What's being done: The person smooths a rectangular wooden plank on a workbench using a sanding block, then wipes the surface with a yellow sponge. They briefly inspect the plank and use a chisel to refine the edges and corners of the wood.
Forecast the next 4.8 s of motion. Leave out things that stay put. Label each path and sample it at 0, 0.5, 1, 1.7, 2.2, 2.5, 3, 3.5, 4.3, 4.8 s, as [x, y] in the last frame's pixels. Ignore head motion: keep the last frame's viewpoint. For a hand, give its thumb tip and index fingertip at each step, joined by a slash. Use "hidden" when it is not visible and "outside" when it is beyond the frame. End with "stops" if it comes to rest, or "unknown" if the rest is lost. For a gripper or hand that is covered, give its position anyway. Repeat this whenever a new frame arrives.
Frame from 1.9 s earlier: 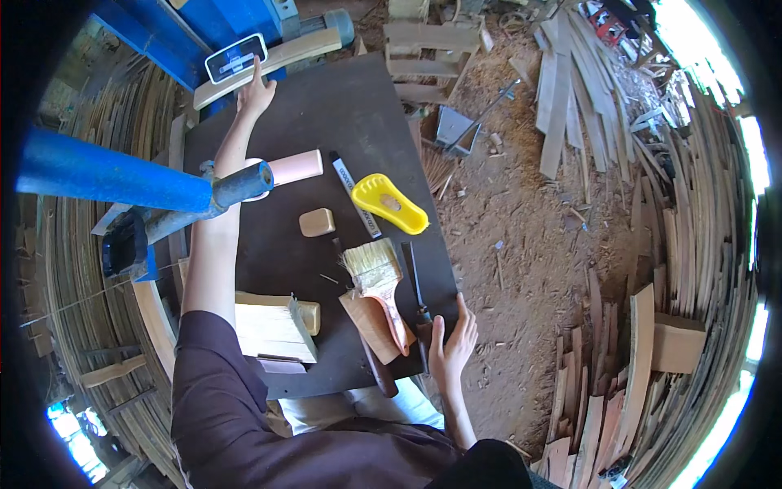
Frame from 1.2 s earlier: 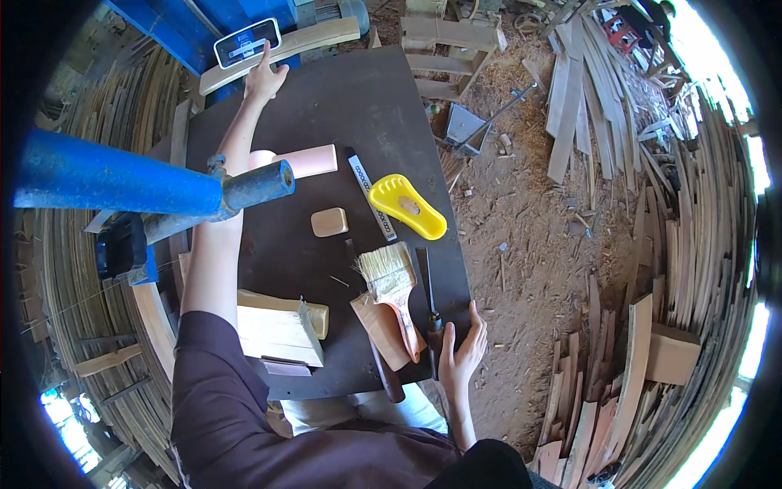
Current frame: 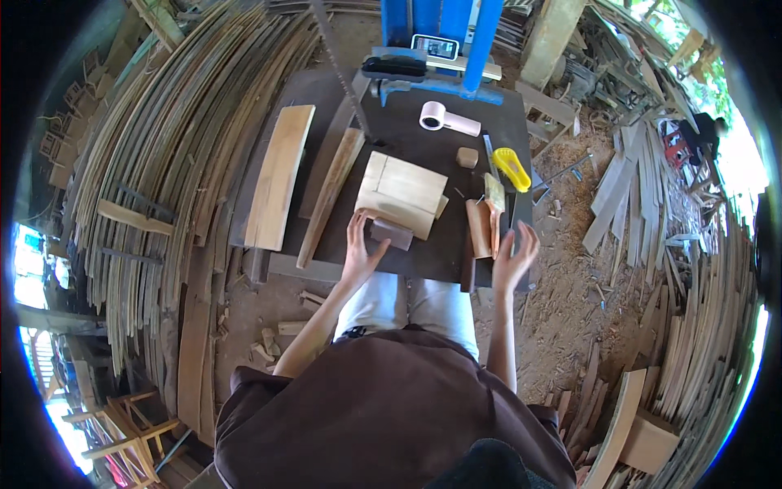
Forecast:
folded gray-purple sandpaper: [392, 233] [393, 237] [384, 221] [357, 212] [367, 209] [407, 222] [389, 215] stops
left hand: [388, 241]/[367, 212] [393, 240]/[378, 220] [375, 222]/[374, 209] [377, 226]/[362, 197] [381, 220]/[372, 194] [418, 238]/[414, 209] [402, 231]/[402, 206] [402, 231]/[401, 207] [408, 232]/[402, 203] [406, 233]/[395, 204]
right hand: [511, 231]/[523, 222] [428, 222]/[443, 206] [432, 230]/[445, 207] stops

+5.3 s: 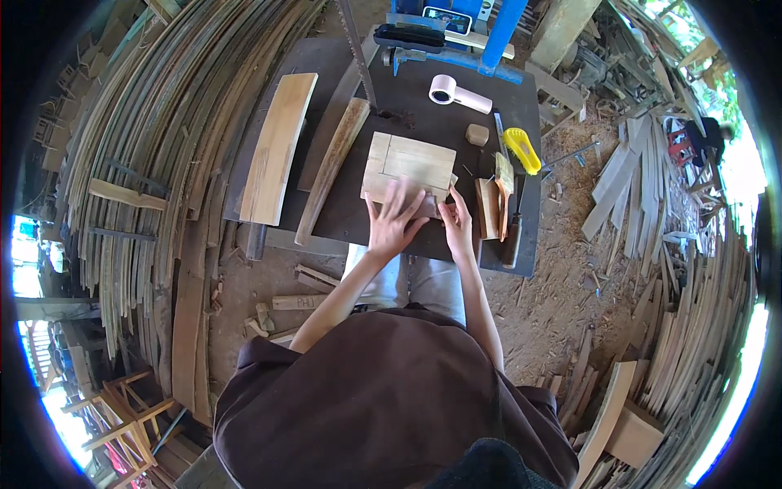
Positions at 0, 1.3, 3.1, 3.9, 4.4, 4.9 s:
folded gray-purple sandpaper: [414, 204] [363, 188] [417, 174] [380, 148] [380, 156] [405, 162]
left hand: [421, 217]/[418, 189] [375, 196]/[380, 180] [428, 192]/[437, 176] [398, 158]/[402, 140] [392, 168]/[399, 151] [416, 176]/[420, 157]

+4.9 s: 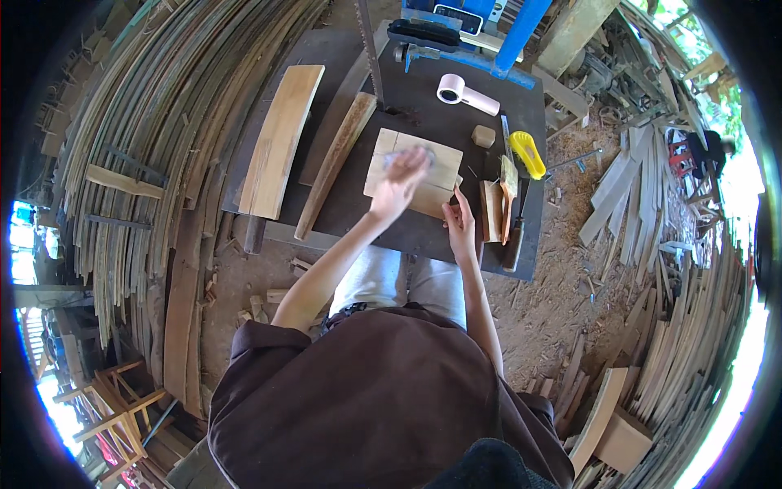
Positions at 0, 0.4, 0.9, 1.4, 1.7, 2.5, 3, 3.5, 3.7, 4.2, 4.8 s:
folded gray-purple sandpaper: [409, 160] [414, 179] [402, 155] [417, 182] [398, 191] [399, 183] [433, 172] [405, 158] [439, 181] [408, 158] [404, 161]
left hand: [420, 175]/[425, 156] [420, 194]/[432, 176] [415, 169]/[421, 150] [422, 197]/[436, 182] [403, 208]/[416, 190] [406, 199]/[416, 181] [440, 191]/[450, 172] [416, 172]/[424, 154] [444, 197]/[458, 179] [419, 169]/[424, 151] [414, 175]/[418, 155]

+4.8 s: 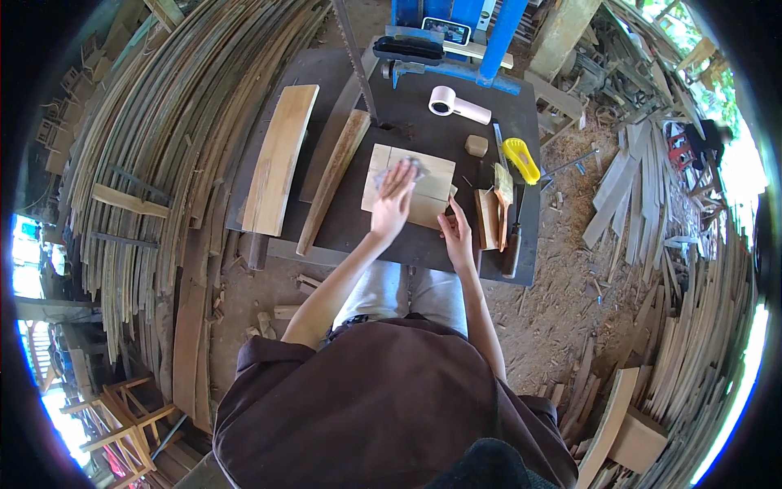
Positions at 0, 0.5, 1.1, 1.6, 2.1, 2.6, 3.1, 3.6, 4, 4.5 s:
folded gray-purple sandpaper: [400, 175] [374, 188] [390, 198] [418, 204] [404, 206] [373, 197] [365, 195] [384, 196] [425, 206] [418, 202]
left hand: [410, 187]/[413, 168] [388, 197]/[390, 178] [399, 212]/[406, 194] [425, 222]/[434, 203] [416, 222]/[420, 200] [391, 211]/[387, 187] [380, 210]/[375, 186] [399, 216]/[391, 188] [437, 233]/[434, 202] [430, 225]/[425, 196]

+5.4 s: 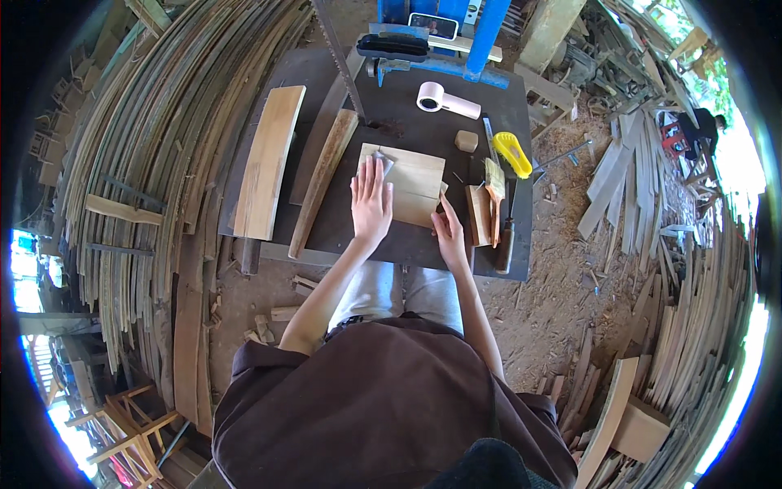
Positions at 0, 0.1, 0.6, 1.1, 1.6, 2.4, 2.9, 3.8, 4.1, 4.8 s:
folded gray-purple sandpaper: [375, 167] [396, 172] [368, 165] [333, 192] stops
small thin metal nail: [458, 177] [458, 177] [458, 177] [458, 177] [458, 175] [459, 171] [397, 190] [398, 186] stops
left hand: [392, 187]/[380, 161] [410, 196]/[400, 167] [375, 177]/[376, 154] [352, 196]/[348, 176] [355, 190]/[355, 184] [352, 197]/[357, 190] stops
right hand: [433, 216]/[442, 192] [431, 216]/[440, 192] [431, 217]/[441, 193] [447, 205]/[448, 191] [465, 180]/[463, 175] [456, 179]/[463, 175] [402, 200]/[404, 195] [403, 194]/[404, 189] [397, 198]/[399, 194] [407, 183]/[405, 182]

